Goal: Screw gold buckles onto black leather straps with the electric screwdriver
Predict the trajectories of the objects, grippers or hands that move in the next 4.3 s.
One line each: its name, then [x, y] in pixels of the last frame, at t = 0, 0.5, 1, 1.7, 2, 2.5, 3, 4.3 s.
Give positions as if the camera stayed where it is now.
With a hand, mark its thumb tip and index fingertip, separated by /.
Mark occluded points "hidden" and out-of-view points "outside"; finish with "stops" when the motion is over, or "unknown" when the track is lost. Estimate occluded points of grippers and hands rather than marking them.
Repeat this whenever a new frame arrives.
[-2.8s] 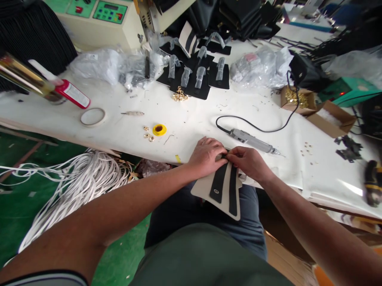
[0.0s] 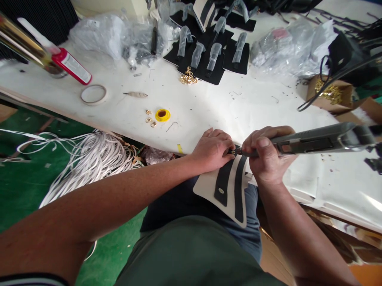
grey electric screwdriver: [304, 142] [301, 138] [301, 133] [305, 141] [304, 140] [306, 132] [261, 134] [262, 140]
beige and black leather panel with straps: [224, 185] [227, 185] [229, 185] [225, 188] [223, 186] [222, 183] [223, 174] [238, 180]
left hand: [233, 156]/[233, 152] [234, 156]/[235, 151] [234, 155]/[235, 152] [234, 156]/[236, 151] [235, 156]/[236, 150] [234, 156]/[236, 150] [231, 154]/[232, 135] [239, 163]/[237, 159]
right hand: [258, 137]/[265, 142] [250, 136]/[259, 141] [252, 134]/[262, 137] [252, 137]/[264, 145] [258, 136]/[269, 143] [271, 135]/[273, 140] [258, 136]/[263, 128] [249, 168]/[251, 167]

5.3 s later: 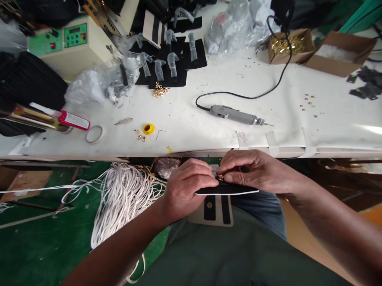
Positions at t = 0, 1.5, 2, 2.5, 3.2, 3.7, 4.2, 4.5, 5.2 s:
grey electric screwdriver: [237, 116] [237, 116] [237, 116] [237, 116] [237, 116] [237, 116] [231, 114] [233, 116] [258, 99]
beige and black leather panel with straps: [216, 199] [230, 210] [222, 171] [217, 166] [212, 174] [213, 175] [214, 177] stops
left hand: [216, 184]/[222, 187] [225, 192]/[227, 192] [216, 140]/[214, 135] [212, 135]/[210, 134] [214, 146]/[219, 140] [215, 147]/[216, 142] stops
right hand: [227, 182]/[218, 177] [236, 179]/[226, 178] [222, 140]/[222, 140] [218, 135]/[224, 119] [219, 155]/[219, 140] [231, 131]/[233, 124] [221, 115]/[227, 108] [223, 120]/[230, 105] [212, 115]/[227, 126]

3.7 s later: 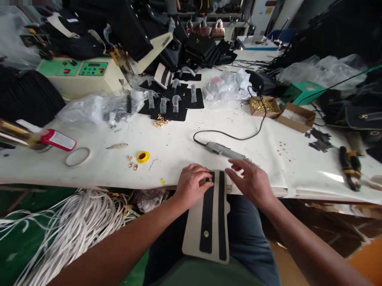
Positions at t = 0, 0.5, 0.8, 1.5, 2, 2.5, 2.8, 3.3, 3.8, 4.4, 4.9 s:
grey electric screwdriver: [228, 153] [224, 152] [226, 154] [251, 152] [241, 156] [240, 156] [240, 158] [238, 154] [234, 152] [237, 149] [229, 154]
right hand: [226, 169]/[228, 163] [216, 152]/[221, 146] [218, 157]/[224, 144] [216, 161]/[226, 170] [208, 166]/[219, 175] [208, 167]/[216, 172] [207, 168]/[217, 171] [206, 163]/[217, 171] [203, 166]/[216, 169] [204, 167]/[214, 166] [203, 170]/[211, 164]

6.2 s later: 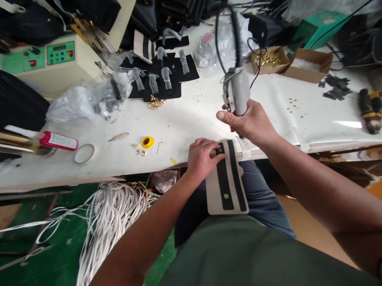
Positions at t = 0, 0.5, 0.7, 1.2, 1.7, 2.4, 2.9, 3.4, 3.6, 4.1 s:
grey electric screwdriver: [238, 99] [231, 129] stops
right hand: [217, 118]/[226, 117] [229, 136]/[229, 132] [223, 152]/[221, 153] [224, 149]/[226, 151] [223, 150]/[226, 152] [223, 152]/[226, 152] [224, 150]/[226, 151] [236, 136]/[235, 135] [234, 133]/[233, 121] [220, 130]/[226, 122]

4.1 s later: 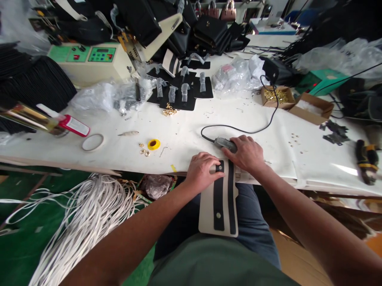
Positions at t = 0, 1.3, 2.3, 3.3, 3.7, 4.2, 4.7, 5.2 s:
grey electric screwdriver: [234, 148] [266, 142] [253, 143] [250, 146] [244, 150] [243, 146] [248, 151] [257, 123]
right hand: [224, 148]/[231, 141] [247, 140]/[249, 150] [222, 152]/[231, 156] [220, 155]/[229, 153] [219, 152]/[231, 156] [219, 150]/[231, 154] [222, 149]/[231, 156] [229, 135]/[235, 141]

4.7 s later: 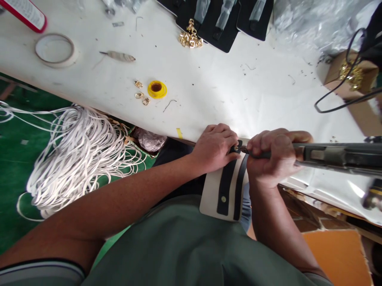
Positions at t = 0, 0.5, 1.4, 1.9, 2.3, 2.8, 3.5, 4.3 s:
grey electric screwdriver: [319, 155] [364, 113] [279, 132] stops
beige and black leather panel with straps: [225, 183] [224, 179] [223, 180] [241, 177] [252, 190] [258, 199] [283, 226] [284, 233]
left hand: [242, 156]/[237, 148] [237, 157]/[236, 147] [234, 170]/[228, 153] [240, 177]/[235, 173] [254, 196]/[246, 184] [261, 199]/[240, 199] [279, 246]/[265, 226] [305, 264]/[271, 250]
right hand: [275, 136]/[281, 150] [296, 118]/[286, 128] [244, 179]/[249, 166] [229, 219]/[230, 218] [262, 198]/[266, 187] [268, 207]/[266, 208] [279, 237]/[301, 254] [289, 232]/[289, 233]

